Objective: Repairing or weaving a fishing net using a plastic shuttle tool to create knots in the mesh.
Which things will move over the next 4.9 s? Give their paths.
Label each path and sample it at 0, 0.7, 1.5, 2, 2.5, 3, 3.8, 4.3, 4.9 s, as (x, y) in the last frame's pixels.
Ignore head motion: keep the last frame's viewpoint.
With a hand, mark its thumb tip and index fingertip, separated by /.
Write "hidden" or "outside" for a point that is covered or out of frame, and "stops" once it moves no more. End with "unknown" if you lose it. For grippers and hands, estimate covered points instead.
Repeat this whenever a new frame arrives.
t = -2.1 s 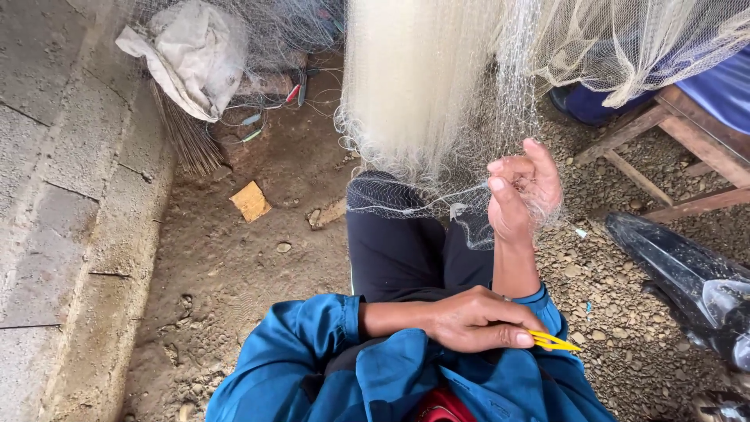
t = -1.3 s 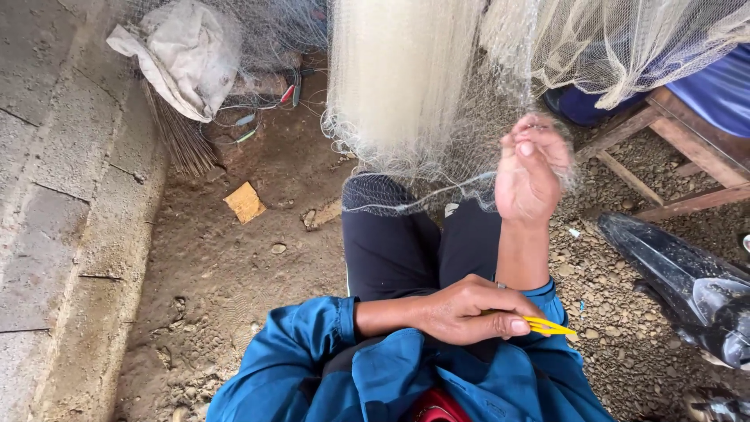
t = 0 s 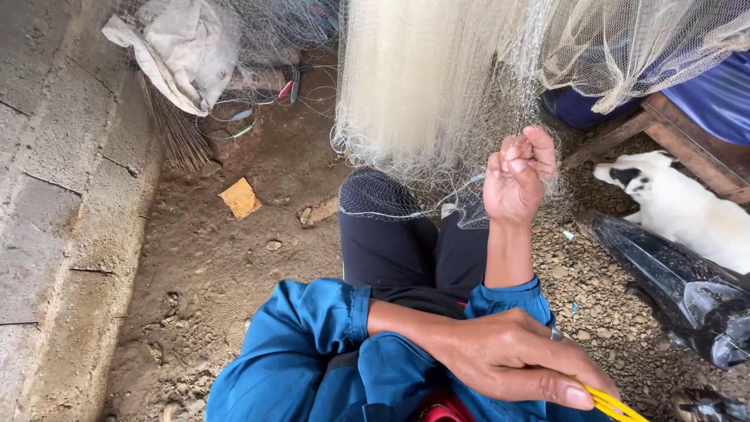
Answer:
yellow plastic netting shuttle: (604, 402) (614, 376) (541, 341) (587, 358) (481, 75) (431, 161) (448, 150) (502, 169) (398, 249)
left hand: (572, 395)/(617, 385) (579, 379)/(623, 359) (523, 349)/(551, 337) (562, 368)/(595, 343) (469, 100)/(489, 72) (434, 158)/(456, 154) (457, 160)/(476, 149) (503, 176)/(500, 173) (383, 249)/(410, 237)
right hand: (511, 160)/(530, 132) (510, 161)/(538, 139) (527, 161)/(547, 127) (490, 164)/(518, 129) (509, 162)/(515, 128) (503, 167)/(497, 132) (492, 160)/(488, 130) (483, 157)/(485, 119) (481, 144)/(484, 107)

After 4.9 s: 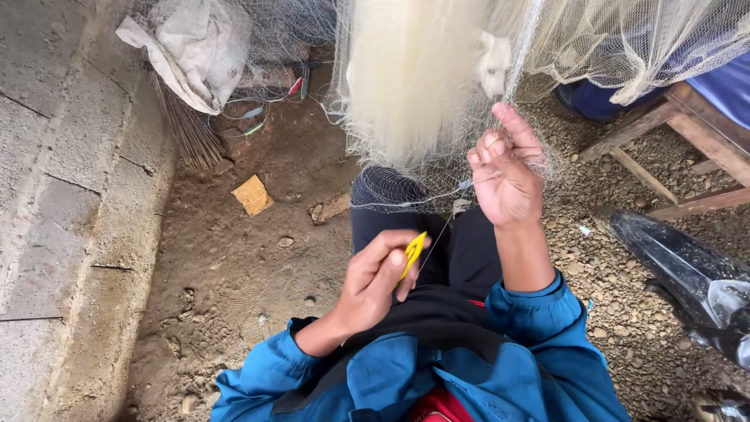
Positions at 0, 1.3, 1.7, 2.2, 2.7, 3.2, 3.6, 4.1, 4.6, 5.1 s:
yellow plastic netting shuttle: (411, 254) (444, 280) (431, 269) (442, 238) (480, 247) (504, 288) (444, 164) (459, 127) (485, 151) (472, 138)
fine white fishing net: (429, 103) (423, 108) (425, 105) (432, 108) (437, 105) (436, 105) (435, 102) (442, 82) (428, 73) (424, 85)
left hand: (396, 255)/(424, 243) (434, 271)/(474, 258) (424, 259)/(462, 240) (432, 231)/(469, 211) (465, 248)/(487, 222) (475, 276)/(507, 268) (450, 166)/(471, 161) (462, 115)/(478, 122) (486, 135)/(500, 149) (463, 133)/(493, 133)
right hand: (496, 145)/(499, 106) (488, 178)/(490, 149) (496, 175)/(508, 143) (498, 167)/(522, 128) (542, 154)/(543, 145) (545, 148)/(545, 140) (542, 147)/(541, 141) (532, 148)/(534, 145) (505, 165)/(519, 159) (539, 153)/(539, 146)

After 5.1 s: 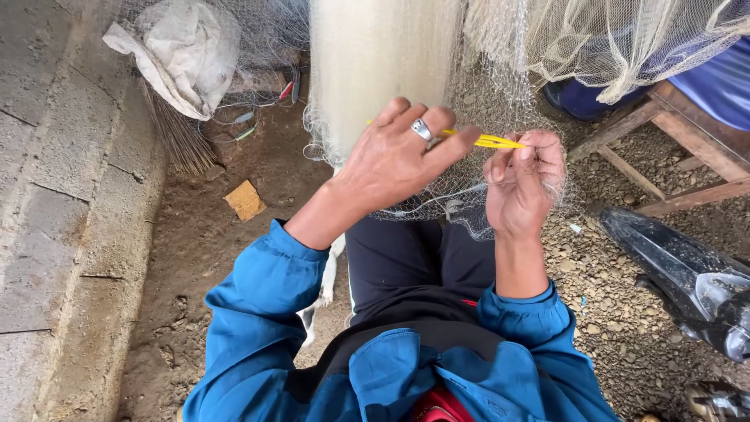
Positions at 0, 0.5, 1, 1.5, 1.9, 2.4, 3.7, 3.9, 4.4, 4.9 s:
yellow plastic netting shuttle: (457, 135) (437, 130) (461, 117) (470, 126) (468, 130) (473, 160) (469, 212) (469, 229) (457, 197) (454, 134)
fine white fishing net: (410, 84) (425, 83) (476, 88) (487, 100) (487, 96) (405, 48) (430, 107) (426, 107) (412, 107) (415, 100)
left hand: (448, 130)/(478, 129) (442, 119)/(451, 124) (463, 93)/(462, 120) (472, 101)/(468, 119) (473, 103)/(466, 116) (472, 133)/(475, 149) (468, 219)/(458, 170) (468, 241)/(466, 200) (452, 206)/(433, 161) (444, 145)/(451, 121)
right hand: (525, 149)/(525, 142) (524, 146)/(526, 145) (519, 149)/(521, 146) (514, 155)/(515, 153) (510, 156)/(511, 155) (505, 165)/(506, 163) (508, 148)/(507, 143) (504, 148)/(506, 143) stops

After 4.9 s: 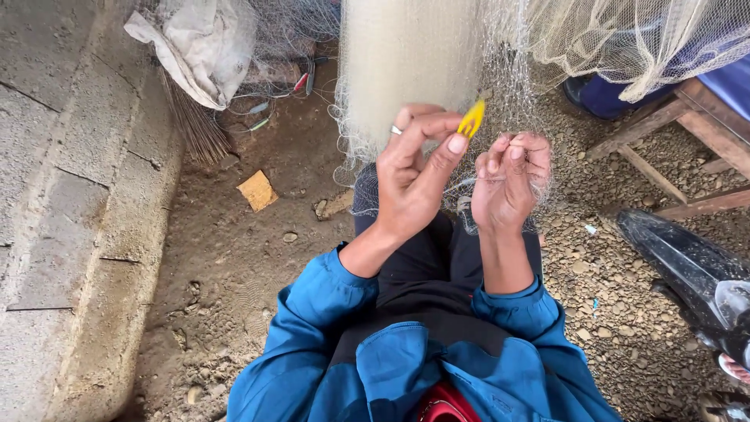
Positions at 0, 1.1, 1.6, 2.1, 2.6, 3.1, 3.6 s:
yellow plastic netting shuttle: (466, 127) (178, 192) (199, 200) (232, 161) (448, 218) (366, 243) (385, 235)
fine white fishing net: (429, 91) (443, 99) (434, 101) (430, 101) (429, 100) (441, 112) (442, 123)
left hand: (456, 138)/(464, 113) (200, 197)/(201, 185) (211, 204)/(209, 190) (241, 164)/(243, 155) (459, 231)/(462, 193) (360, 242)/(379, 237) (402, 241)/(400, 215)
right hand: (516, 147)/(517, 142) (502, 153)/(512, 149) (486, 153)/(515, 128) (499, 142)/(528, 108) (554, 168)/(572, 118) (682, 225)/(675, 184) (597, 291)/(592, 293)

